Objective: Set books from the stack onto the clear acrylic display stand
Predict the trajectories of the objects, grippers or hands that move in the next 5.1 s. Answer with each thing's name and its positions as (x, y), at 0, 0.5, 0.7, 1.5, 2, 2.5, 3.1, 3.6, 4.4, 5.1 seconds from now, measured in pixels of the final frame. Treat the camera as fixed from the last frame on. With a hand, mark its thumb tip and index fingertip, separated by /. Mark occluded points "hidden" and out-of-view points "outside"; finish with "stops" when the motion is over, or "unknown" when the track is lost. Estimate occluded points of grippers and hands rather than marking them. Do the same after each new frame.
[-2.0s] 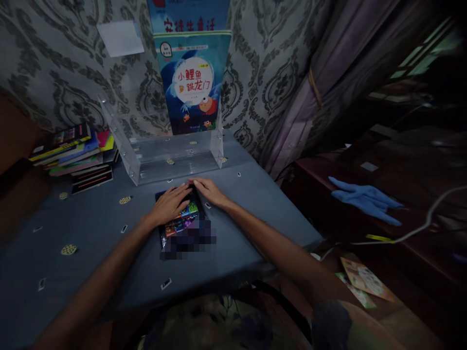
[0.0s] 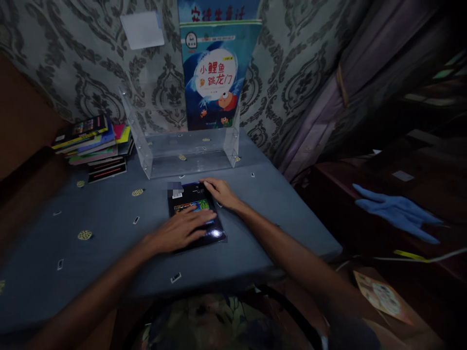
left hand: (203, 231)/(216, 216) (165, 193)/(171, 190) (162, 194)/(172, 190) (161, 195)/(172, 190) (160, 195)/(172, 190) (161, 196)/(173, 190) (162, 196)/(172, 190) stops
right hand: (203, 182)/(196, 181) (196, 194)/(190, 190) (180, 204)/(172, 199) (173, 250)/(165, 243) (183, 267)/(169, 261) (212, 256)/(196, 253) (227, 255)/(213, 249) (223, 258)/(209, 251) (220, 261)/(208, 252) (222, 262)/(208, 253)

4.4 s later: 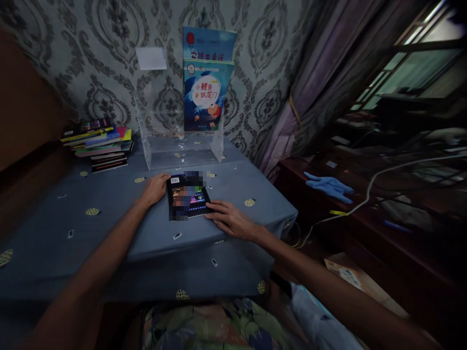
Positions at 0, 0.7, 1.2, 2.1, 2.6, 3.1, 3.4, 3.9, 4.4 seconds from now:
dark blue military sports book: (188, 195) (189, 195) (189, 196) (189, 196) (189, 195) (192, 207) (201, 217) (213, 199) (198, 175)
left hand: (165, 182)/(174, 178) (166, 183)/(174, 179) (166, 183)/(174, 179) (166, 183)/(174, 178) (166, 184)/(175, 178) (169, 193)/(182, 187) (172, 204)/(186, 197) (175, 203)/(184, 194) (176, 196)/(175, 182)
right hand: (214, 221)/(204, 217) (215, 221)/(204, 217) (215, 222)/(204, 218) (215, 221)/(205, 218) (216, 221)/(205, 217) (214, 235)/(205, 218) (220, 239)/(209, 221) (216, 198)/(215, 184) (205, 180)/(206, 176)

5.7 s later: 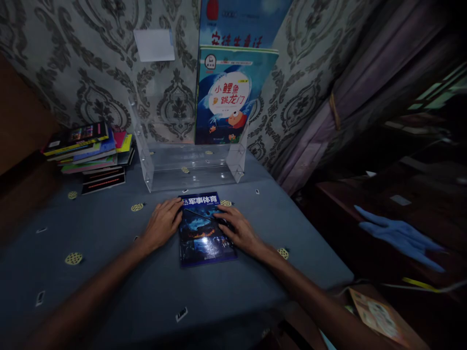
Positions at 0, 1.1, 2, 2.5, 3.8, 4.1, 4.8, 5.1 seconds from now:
left hand: (181, 212)/(185, 204) (182, 211)/(187, 203) (216, 216)/(223, 202) (227, 246)/(240, 233) (189, 204)/(191, 194) (188, 204)/(192, 195) (191, 210)/(193, 198) (191, 211)/(194, 199)
right hand: (220, 225)/(212, 214) (215, 201)/(208, 193) (220, 191)/(211, 187) (218, 195)/(209, 191) (200, 216)/(194, 205) (178, 251)/(168, 237) (210, 276)/(199, 246) (220, 255)/(209, 230)

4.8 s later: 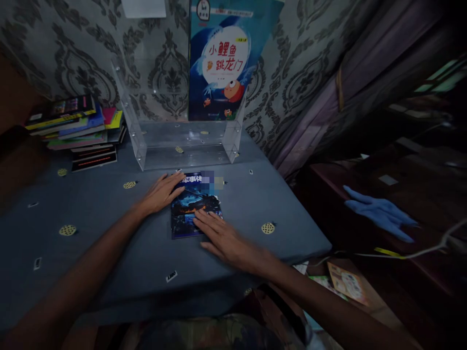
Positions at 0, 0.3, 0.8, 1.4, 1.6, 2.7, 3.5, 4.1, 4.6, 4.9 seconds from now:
left hand: (184, 187)/(187, 176) (184, 187)/(187, 178) (184, 187)/(187, 178) (189, 184)/(189, 180) (199, 185)/(199, 179) (223, 227)/(227, 210) (173, 179)/(182, 173) (172, 180)/(182, 174) (174, 182)/(182, 176) (177, 184)/(183, 176)
right hand: (200, 245)/(190, 219) (210, 227)/(200, 204) (208, 179)/(199, 174) (212, 175)/(203, 168) (214, 172)/(205, 165) (211, 177)/(203, 173) (206, 184)/(200, 178) (173, 216)/(164, 207) (194, 230)/(183, 213) (202, 196)/(200, 183)

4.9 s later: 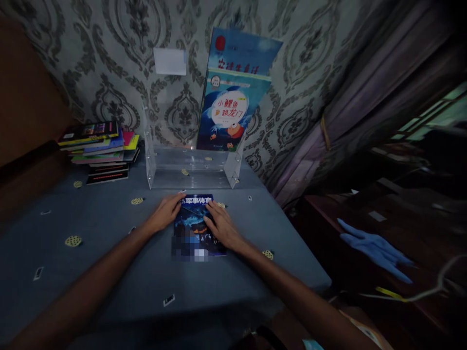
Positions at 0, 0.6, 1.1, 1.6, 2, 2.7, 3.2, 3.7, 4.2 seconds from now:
dark blue military sports book: (198, 225) (197, 223) (202, 217) (202, 216) (207, 224) (208, 220) (210, 209) (228, 124) (227, 138)
left hand: (180, 204)/(186, 197) (184, 194)/(180, 190) (192, 170)/(196, 173) (195, 193)/(192, 179) (190, 221)/(181, 189) (179, 220)/(172, 190) (186, 208)/(183, 175) (204, 128)/(200, 101) (210, 139)/(207, 121)
right hand: (203, 217)/(202, 205) (201, 208)/(203, 196) (213, 191)/(210, 180) (212, 197)/(223, 174) (226, 220)/(235, 194) (235, 223)/(236, 198) (236, 210)/(229, 191) (252, 129)/(250, 112) (246, 140)/(242, 132)

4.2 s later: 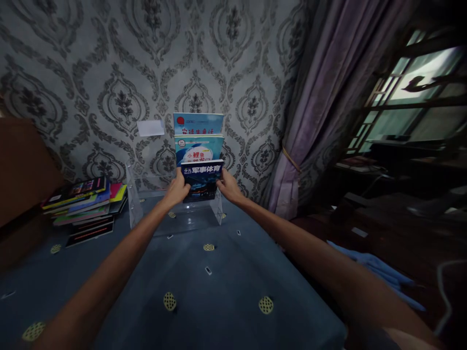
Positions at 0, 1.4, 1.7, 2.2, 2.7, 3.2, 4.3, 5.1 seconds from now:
dark blue military sports book: (201, 181) (202, 184) (203, 187) stops
black book with pink trim and yellow spine: (77, 191) (77, 191) (77, 191) (77, 191) (77, 191) (76, 191) (76, 200) (98, 320)
left hand: (187, 185)/(183, 170) (188, 186)/(182, 191) (188, 190)/(183, 194) (189, 194)/(184, 197) (143, 206)/(145, 205) (99, 194)/(92, 188) (92, 207)/(96, 199) outside/(115, 334)
right hand: (218, 180)/(214, 174) (219, 181)/(218, 175) (221, 184)/(218, 181) (222, 189)/(219, 188) (221, 214)/(219, 206) (210, 244)/(208, 238) (208, 244)/(204, 243) (207, 250)/(201, 251)

